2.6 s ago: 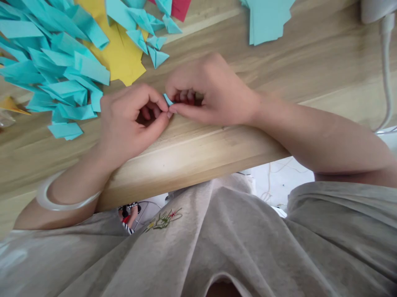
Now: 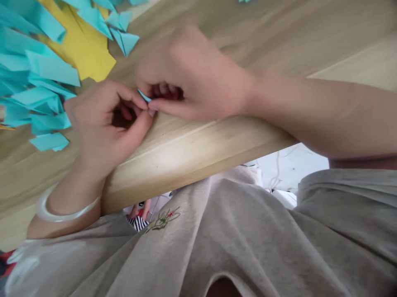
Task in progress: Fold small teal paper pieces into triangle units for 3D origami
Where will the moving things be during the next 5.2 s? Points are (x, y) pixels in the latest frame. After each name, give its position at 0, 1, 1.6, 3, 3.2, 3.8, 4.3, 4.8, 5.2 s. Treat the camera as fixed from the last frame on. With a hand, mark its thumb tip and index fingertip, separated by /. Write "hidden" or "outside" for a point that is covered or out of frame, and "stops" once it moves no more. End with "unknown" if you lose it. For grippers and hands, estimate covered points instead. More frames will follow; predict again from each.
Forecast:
right hand: (148, 102)/(154, 95) (143, 101)/(154, 103) (147, 103)/(153, 105) (146, 103)/(150, 107) stops

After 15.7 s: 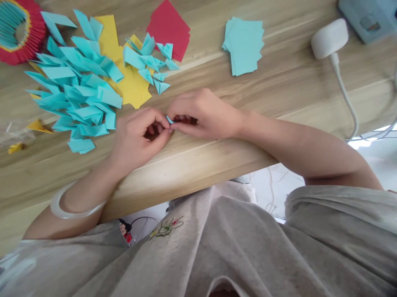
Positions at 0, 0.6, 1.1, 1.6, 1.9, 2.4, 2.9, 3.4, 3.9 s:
right hand: (176, 126)/(176, 124) (167, 123)/(172, 125) stops

